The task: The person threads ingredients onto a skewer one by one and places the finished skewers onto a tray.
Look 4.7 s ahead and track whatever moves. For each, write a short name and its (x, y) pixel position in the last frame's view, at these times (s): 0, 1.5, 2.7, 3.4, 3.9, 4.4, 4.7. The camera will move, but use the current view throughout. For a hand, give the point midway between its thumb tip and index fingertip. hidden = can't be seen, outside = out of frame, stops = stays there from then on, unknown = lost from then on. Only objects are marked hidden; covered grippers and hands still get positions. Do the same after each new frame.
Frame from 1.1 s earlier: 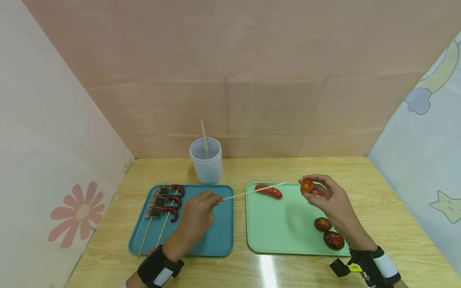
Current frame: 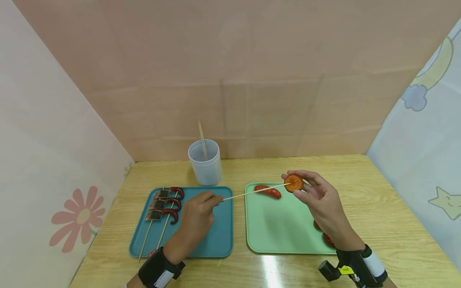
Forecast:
wooden skewer: (254, 192) (280, 190) (254, 187) (257, 190) (255, 192) (256, 193) (264, 194)
brown and orange mushroom: (293, 183) (259, 196) (233, 196) (235, 199) (235, 199) (233, 199) (240, 201)
brown and orange mushroom: (320, 225) (320, 225) (320, 222) (293, 187) (293, 182) (287, 186) (267, 194)
left hand: (221, 202) (243, 201) (223, 202) (223, 204) (223, 205) (220, 202) (228, 202)
right hand: (299, 183) (264, 199) (324, 226) (299, 188) (297, 183) (289, 188) (270, 196)

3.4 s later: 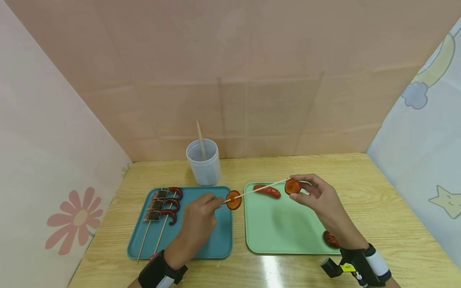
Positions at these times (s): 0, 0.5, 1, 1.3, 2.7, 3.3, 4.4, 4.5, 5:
wooden skewer: (256, 190) (254, 193) (255, 194) (264, 195) (239, 188) (239, 187) (250, 198) stops
brown and orange mushroom: (233, 200) (233, 201) (232, 200) (239, 202) (218, 196) (218, 196) (226, 203) stops
brown and orange mushroom: (292, 187) (293, 182) (286, 187) (267, 195) (241, 187) (241, 187) (251, 199) stops
brown and orange mushroom: (331, 238) (331, 238) (331, 238) (331, 238) (329, 236) (324, 232) (287, 193) (286, 193) (278, 192)
left hand: (222, 205) (222, 206) (219, 203) (227, 203) (205, 200) (205, 200) (212, 206) stops
right hand: (298, 188) (297, 183) (288, 188) (270, 196) (333, 245) (326, 237) (289, 194) (287, 194) (279, 197)

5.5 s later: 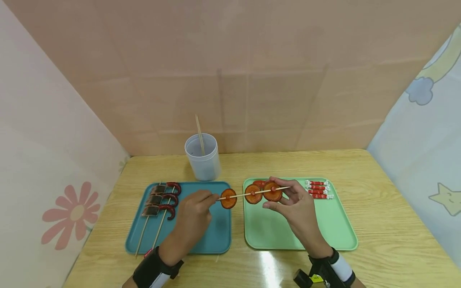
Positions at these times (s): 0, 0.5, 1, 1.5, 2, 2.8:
wooden skewer: (253, 193) (245, 195) (216, 198) (185, 206) (181, 208) (178, 217)
brown and orange mushroom: (228, 198) (221, 201) (201, 210) (180, 220) stops
brown and orange mushroom: (253, 194) (246, 196) (219, 195) (189, 199) (184, 201) (186, 200)
brown and orange mushroom: (272, 191) (264, 193) (233, 185) (195, 187) (188, 189) (189, 189)
left hand: (214, 199) (206, 203) (193, 221) (178, 237) (177, 240) unknown
right hand: (274, 195) (265, 194) (240, 213) (234, 213) (238, 212) unknown

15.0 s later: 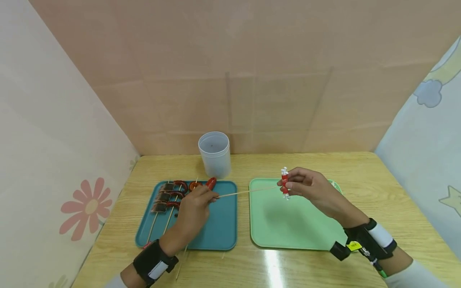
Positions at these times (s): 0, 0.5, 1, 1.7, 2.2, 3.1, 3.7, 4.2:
wooden skewer: (247, 191) (245, 190) (247, 190) (248, 190) (262, 195) (235, 191) (236, 190) (241, 189)
red and white crab stick: (285, 183) (279, 183) (280, 182) (279, 182) (253, 195) (228, 193) (228, 193) (234, 192)
red and white crab stick: hidden hidden hidden hidden (321, 192) (320, 192) (319, 193) (298, 181)
left hand: (218, 199) (215, 200) (216, 201) (219, 201) (229, 201) (205, 202) (207, 202) (213, 201)
right hand: (291, 185) (284, 185) (285, 185) (283, 186) (258, 196) (321, 196) (323, 195) (303, 184)

